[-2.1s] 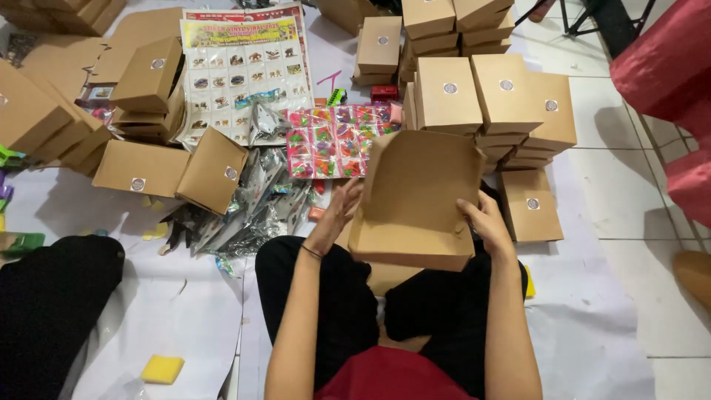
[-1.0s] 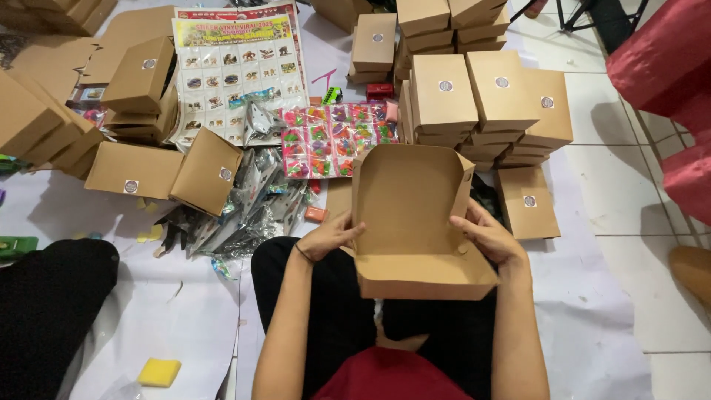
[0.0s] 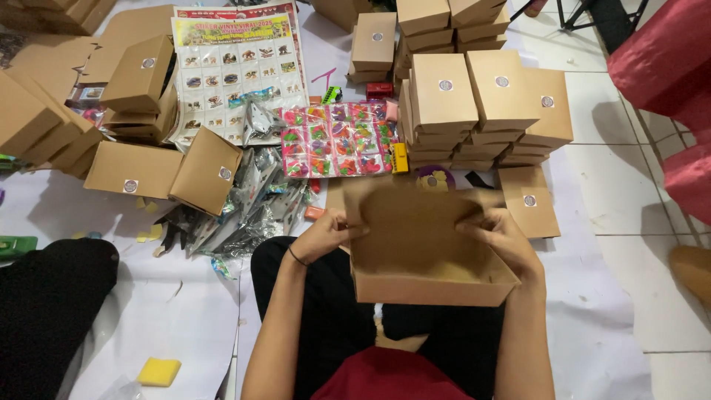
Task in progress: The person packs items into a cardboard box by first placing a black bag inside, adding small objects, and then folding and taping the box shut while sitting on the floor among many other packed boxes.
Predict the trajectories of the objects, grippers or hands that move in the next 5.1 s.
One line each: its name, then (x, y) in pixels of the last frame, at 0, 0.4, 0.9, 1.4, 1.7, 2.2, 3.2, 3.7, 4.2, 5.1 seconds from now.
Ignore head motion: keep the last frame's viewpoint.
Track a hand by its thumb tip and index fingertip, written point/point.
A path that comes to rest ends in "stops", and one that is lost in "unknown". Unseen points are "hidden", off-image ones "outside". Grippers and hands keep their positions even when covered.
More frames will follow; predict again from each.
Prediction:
brown cardboard box with hinged lid: (424, 244) (400, 213) (389, 224) (391, 222) (394, 221) (394, 212) (387, 205) stops
black plastic bag: (482, 204) (482, 204) (482, 204) (482, 204) (482, 204) (476, 203) (401, 262) (385, 254) (390, 254) (396, 226)
left hand: (364, 235)/(370, 230) (353, 231)/(347, 202) (353, 224)/(344, 211) (357, 242)/(346, 230) (359, 246)/(352, 228) (364, 247)/(352, 223) (403, 244)/(408, 247) (413, 269)/(408, 259) (410, 266)/(382, 214) (369, 243)/(375, 242)
right hand: (463, 232)/(460, 227) (439, 207)/(451, 181) (417, 240)/(420, 232) (418, 240)/(437, 234) (422, 242)/(429, 243) (477, 241)/(480, 237) (416, 284)/(423, 226) (420, 280)/(431, 273) (427, 274)/(430, 262) (444, 244)/(441, 237)

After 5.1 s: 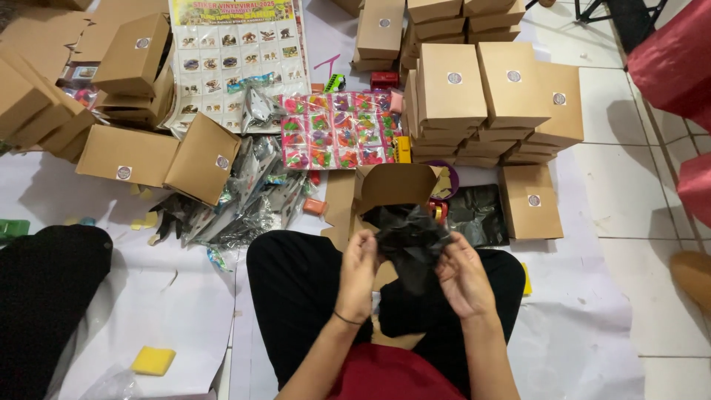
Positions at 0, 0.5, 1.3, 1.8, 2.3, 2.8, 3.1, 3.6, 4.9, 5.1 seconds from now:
black plastic bag: (409, 244) (406, 258) (297, 265) (290, 280) (296, 284) (336, 275) (368, 243) (403, 228) (410, 256) (419, 272)
toy airplane in clear packet: hidden hidden (255, 204) (276, 198) (312, 187) (416, 173) (430, 263) (418, 259) (438, 239) (429, 259)
left hand: (370, 240)/(376, 240) (392, 260)/(360, 225) (267, 289)/(253, 263) (264, 312)/(246, 287) (267, 304)/(249, 276) (315, 274)/(307, 247) (352, 256)/(348, 211) (364, 254)/(386, 205) (341, 249)/(372, 218) (330, 245)/(359, 236)
right hand: (447, 243)/(444, 236) (432, 208)/(432, 206) (327, 188)/(305, 185) (292, 179)/(295, 190) (319, 182)/(320, 182) (439, 200)/(432, 179) (458, 273)/(452, 259) (429, 282)/(417, 241) (451, 271)/(465, 265) (478, 269)/(479, 265)

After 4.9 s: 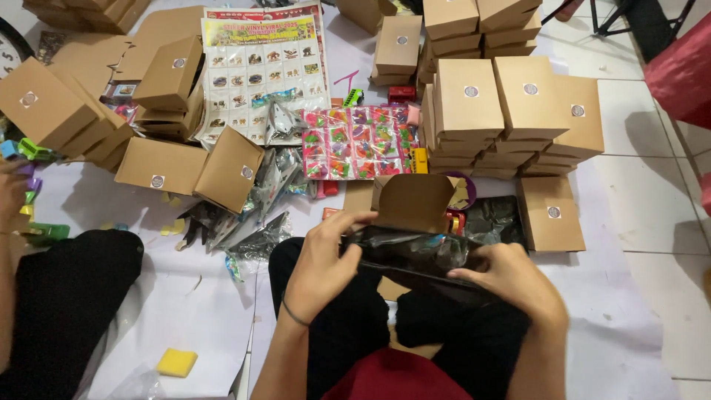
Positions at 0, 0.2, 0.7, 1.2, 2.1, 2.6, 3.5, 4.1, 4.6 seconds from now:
brown cardboard box with hinged lid: (413, 206) (413, 206) (413, 206) (413, 206) (413, 206) (413, 206) (413, 206) (420, 165) (420, 199)
black plastic bag: (413, 258) (423, 274) (441, 246) (452, 229) (439, 244) (440, 253) (421, 208) (400, 219) (415, 246)
toy airplane in clear packet: (442, 244) (434, 264) (442, 236) (436, 217) (429, 219) hidden hidden hidden hidden
left hand: (348, 250)/(378, 221) (339, 247)/(366, 240) (356, 244)/(376, 244) (386, 297)/(358, 166) (430, 241)/(407, 214) (401, 227)/(359, 222) (381, 220)/(360, 208) (395, 186)/(395, 160) (381, 237)/(398, 221)
right hand: (456, 277)/(470, 273) (482, 276)/(484, 272) (550, 225)/(547, 217) (535, 188)/(525, 185) (487, 224)/(528, 188) (455, 244)/(457, 236) (429, 202)/(435, 197) (414, 206)/(418, 205) (415, 255)/(434, 237)

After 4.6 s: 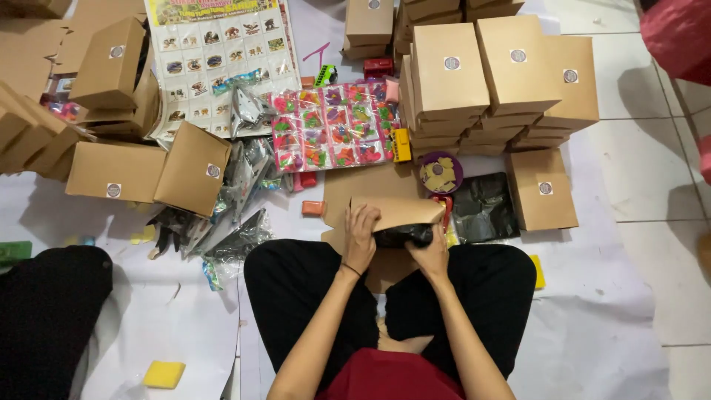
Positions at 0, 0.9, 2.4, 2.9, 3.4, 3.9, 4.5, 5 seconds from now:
brown cardboard box with hinged lid: (394, 219) (395, 203) (385, 216) (390, 218) (389, 229) (398, 219) (397, 211) (392, 211)
black plastic bag: (403, 234) (401, 220) hidden hidden hidden hidden hidden hidden
left hand: (366, 232)/(382, 214) (366, 195)/(380, 187) (390, 233)/(403, 211) (387, 234)/(408, 216) (398, 257)/(392, 220) (397, 226)/(411, 206) (403, 235)/(414, 210) (411, 241)/(413, 210)
right hand: (404, 244)/(423, 222) (409, 221)/(422, 212) (410, 225)/(420, 220) (433, 226)/(431, 227) (417, 231)/(426, 226) (435, 221)/(430, 211) (431, 227)/(422, 215) (417, 206)/(423, 211)

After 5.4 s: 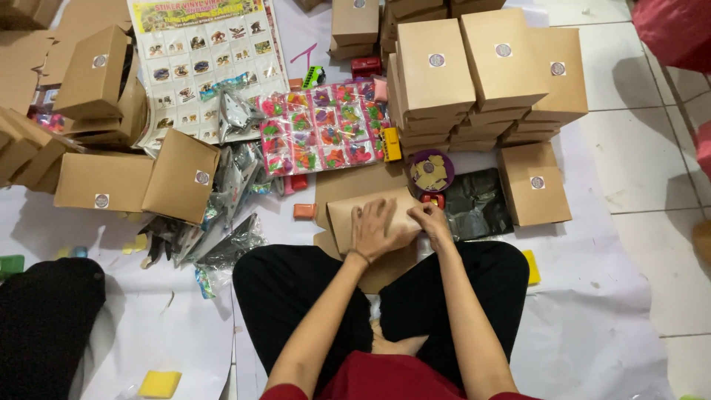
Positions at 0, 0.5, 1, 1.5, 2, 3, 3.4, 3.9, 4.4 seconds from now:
brown cardboard box with hinged lid: (372, 220) (366, 234) (366, 236) (364, 234) stops
left hand: (405, 228)/(395, 201) (395, 199)/(400, 198) (400, 200)/(399, 198) (404, 201)/(398, 196) (411, 219)/(410, 214) (409, 260)/(414, 228) (404, 273)/(417, 227) (396, 229)/(405, 218) (425, 255)/(400, 241)
right hand: (410, 212)/(414, 209) (399, 211)/(405, 214) (399, 211)/(406, 215) (402, 231)/(407, 233) (419, 229)/(409, 235) (416, 236)/(413, 237) (417, 237)/(414, 235) (418, 236)/(417, 230) (416, 236)/(413, 229)

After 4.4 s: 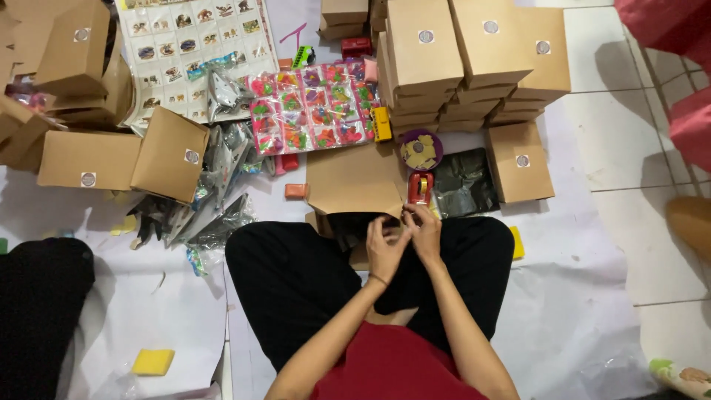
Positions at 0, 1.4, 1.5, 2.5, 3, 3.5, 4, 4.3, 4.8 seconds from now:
left hand: (414, 232)/(390, 218) (391, 221)/(383, 220) (388, 222)/(380, 219) (396, 224)/(393, 225) (391, 222)/(386, 221) (394, 226)/(391, 227) (394, 223)/(394, 228) (395, 224)/(394, 231) (387, 235)/(388, 243)
right hand: (405, 213)/(402, 206) (405, 219)/(401, 213) (404, 219)/(400, 215) (401, 225)/(397, 221) (399, 225)/(396, 220) (402, 223)/(399, 219) (402, 227)/(399, 222) (400, 230)/(399, 224) (400, 233)/(400, 229)

